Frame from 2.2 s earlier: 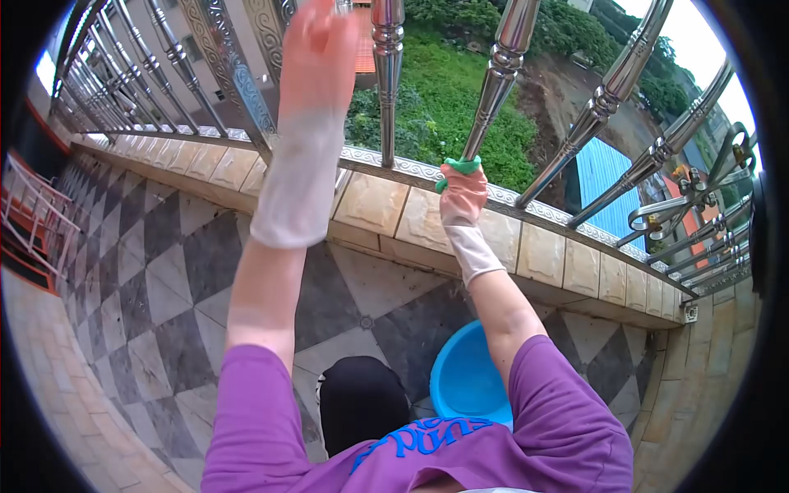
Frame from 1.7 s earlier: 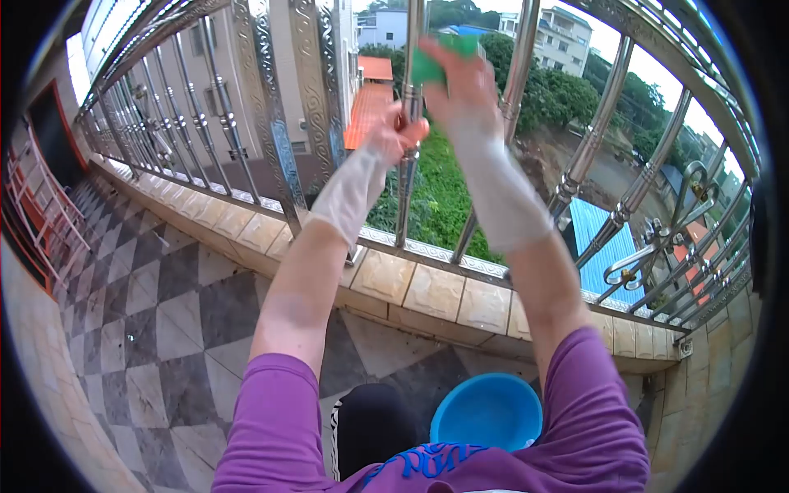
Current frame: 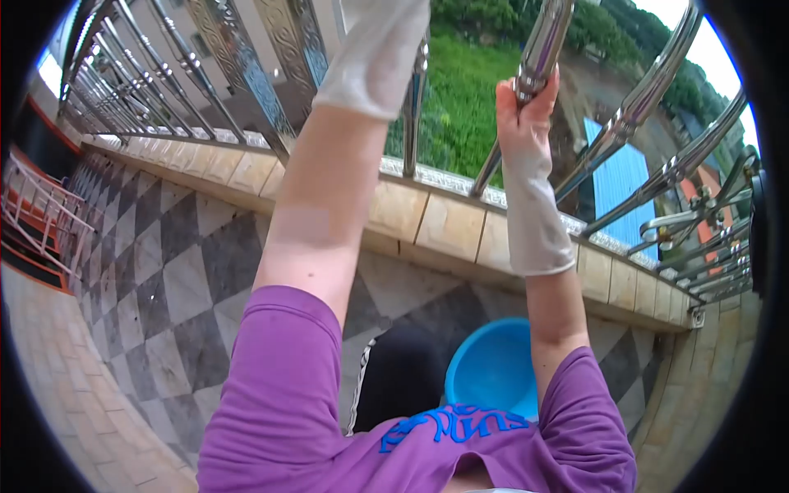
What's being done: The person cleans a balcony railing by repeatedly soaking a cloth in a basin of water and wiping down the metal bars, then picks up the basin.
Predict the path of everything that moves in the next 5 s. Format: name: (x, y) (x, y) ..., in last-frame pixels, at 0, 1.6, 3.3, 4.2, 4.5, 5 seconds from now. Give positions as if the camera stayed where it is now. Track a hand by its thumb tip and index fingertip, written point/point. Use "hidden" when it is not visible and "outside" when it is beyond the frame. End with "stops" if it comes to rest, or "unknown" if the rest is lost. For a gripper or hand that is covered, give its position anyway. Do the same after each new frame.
green cloth: hidden (504, 365) hidden (341, 236) (478, 347) (567, 317)
left hand: outside outside/(441, 9) outside/(417, 13) (452, 28)/(439, 46) (450, 12)/(440, 31) outside
right hand: (500, 87)/(553, 71) (498, 358)/(506, 352) (359, 168)/(357, 170) (342, 232)/(338, 230) (480, 342)/(479, 338) (575, 317)/(583, 312)

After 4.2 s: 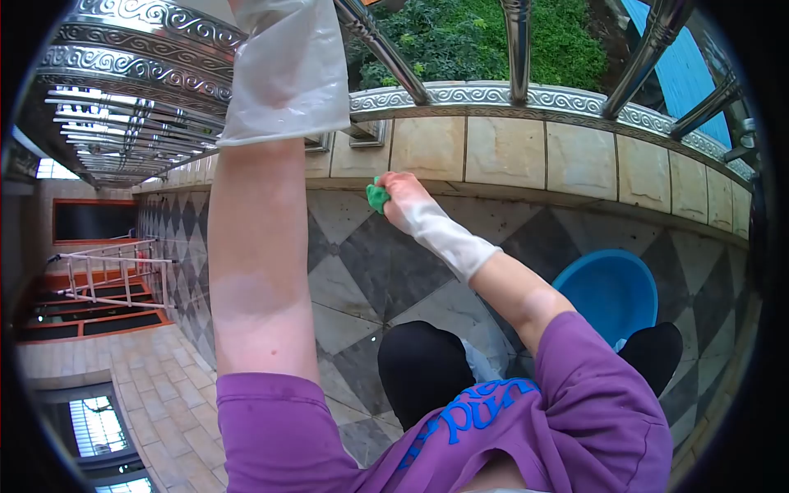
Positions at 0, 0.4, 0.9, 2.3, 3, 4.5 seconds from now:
green cloth: (377, 196) (564, 296) (666, 252) (708, 134) (674, 144) (664, 297)
blue plastic basin: (602, 302) (602, 302) (602, 302) (602, 302) (602, 302) (653, 314)
right hand: (377, 191)/(372, 189) (567, 291)/(566, 284) (675, 252)/(684, 244) (716, 145)/(715, 144) (682, 140)/(690, 134) (683, 291)/(680, 290)

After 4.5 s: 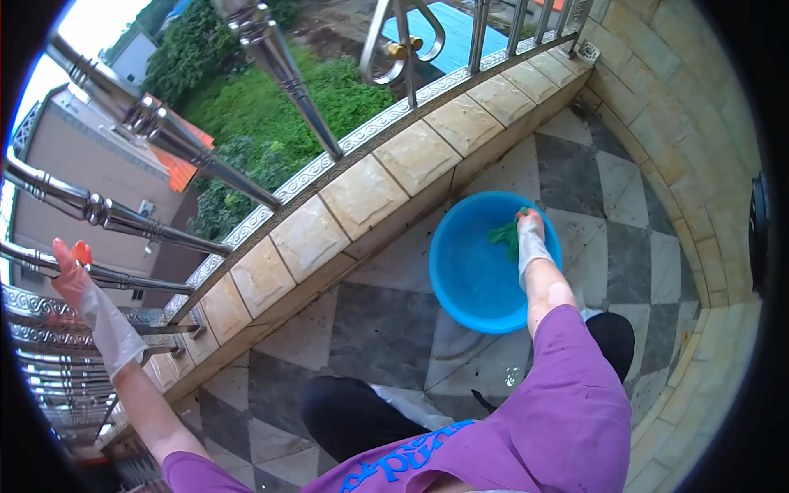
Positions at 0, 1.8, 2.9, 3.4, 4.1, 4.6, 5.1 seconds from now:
green cloth: (508, 234) hidden hidden hidden hidden outside outside
blue plastic basin: (496, 261) (518, 229) stops
left hand: (65, 242)/(68, 245) outside outside outside outside outside outside/(200, 1)

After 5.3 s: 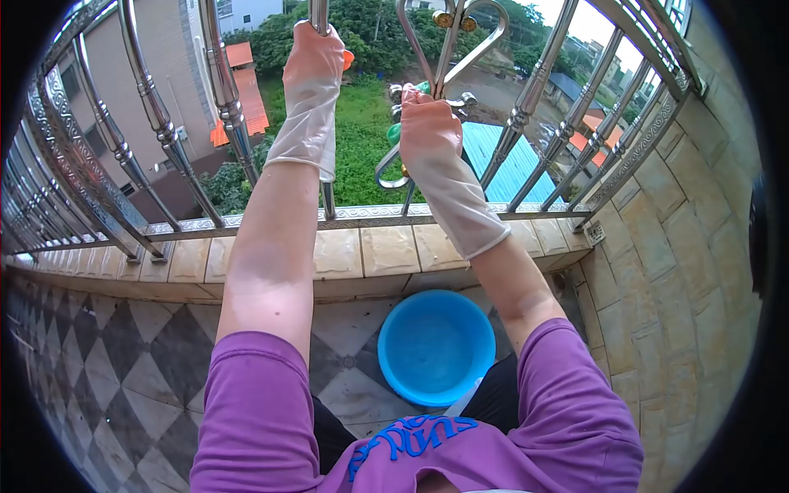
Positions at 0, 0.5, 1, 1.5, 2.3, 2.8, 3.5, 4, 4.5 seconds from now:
green cloth: (402, 118) (472, 45) (468, 64) (447, 104) (437, 351) (441, 120) (416, 128) (369, 154) (372, 174)
left hand: (308, 51)/(311, 58) (328, 41)/(327, 51) (326, 36)/(319, 45) (334, 45)/(327, 50) (320, 28)/(316, 41) (314, 50)/(313, 59) (321, 53)/(319, 62) (320, 48)/(320, 57) (328, 41)/(332, 46)
right hand: (414, 108)/(410, 101) (480, 34)/(480, 29) (476, 45)/(474, 36) (448, 114)/(450, 101) (428, 361)/(434, 340) (437, 130)/(434, 111) (415, 131)/(415, 115) (371, 161)/(373, 159) (362, 199)/(356, 190)

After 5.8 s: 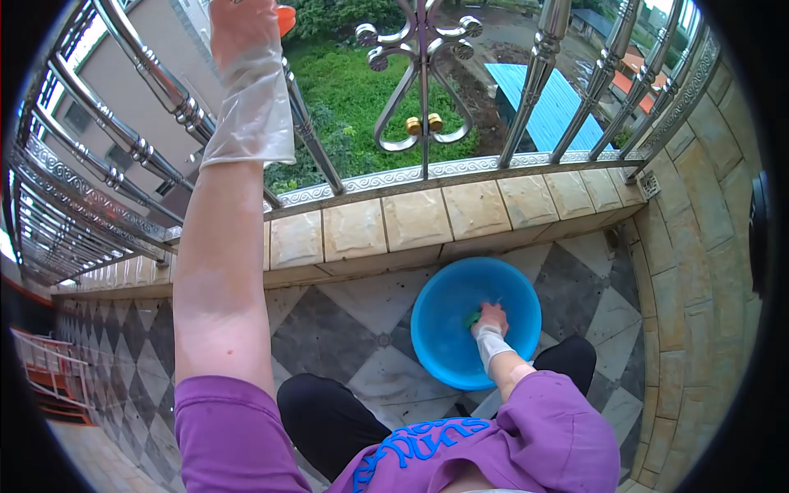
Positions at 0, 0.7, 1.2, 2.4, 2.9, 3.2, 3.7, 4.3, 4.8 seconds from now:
green cloth: (477, 319) (437, 83) (443, 133) (450, 231) (479, 313) (465, 318) (436, 35) (484, 322) (528, 90)
right hand: (476, 325)/(477, 311) (435, 93)/(437, 72) (443, 139)/(450, 128) (455, 224)/(450, 223) (474, 319)/(482, 300) (465, 304)/(465, 293) (439, 47)/(441, 37) (478, 333)/(479, 319) (542, 86)/(549, 83)

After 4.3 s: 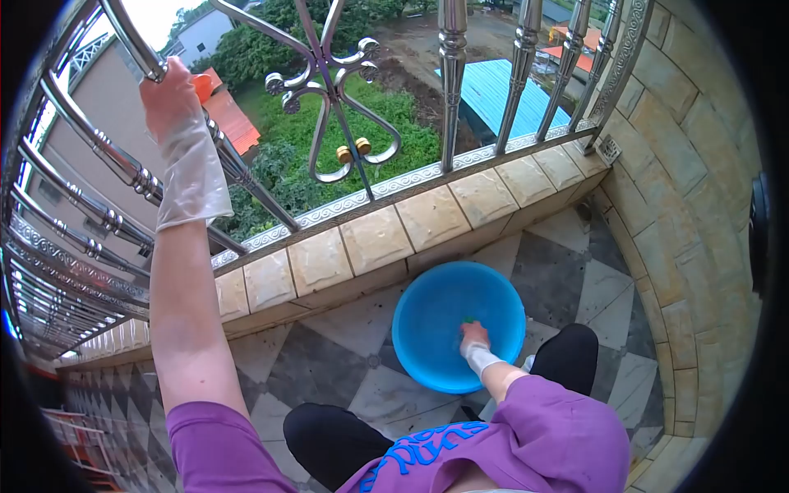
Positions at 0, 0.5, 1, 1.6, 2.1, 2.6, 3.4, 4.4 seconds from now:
green cloth: (469, 324) (448, 91) (449, 113) (382, 181) (344, 194) (308, 207) (474, 205) (531, 78)
left hand: (176, 58)/(178, 75) (179, 54)/(178, 77) (165, 76)/(165, 74) (168, 65)/(173, 64) unknown
right hand: (465, 336)/(463, 322) (460, 83)/(468, 78) (440, 130)/(438, 111) (380, 191)/(379, 183) unknown

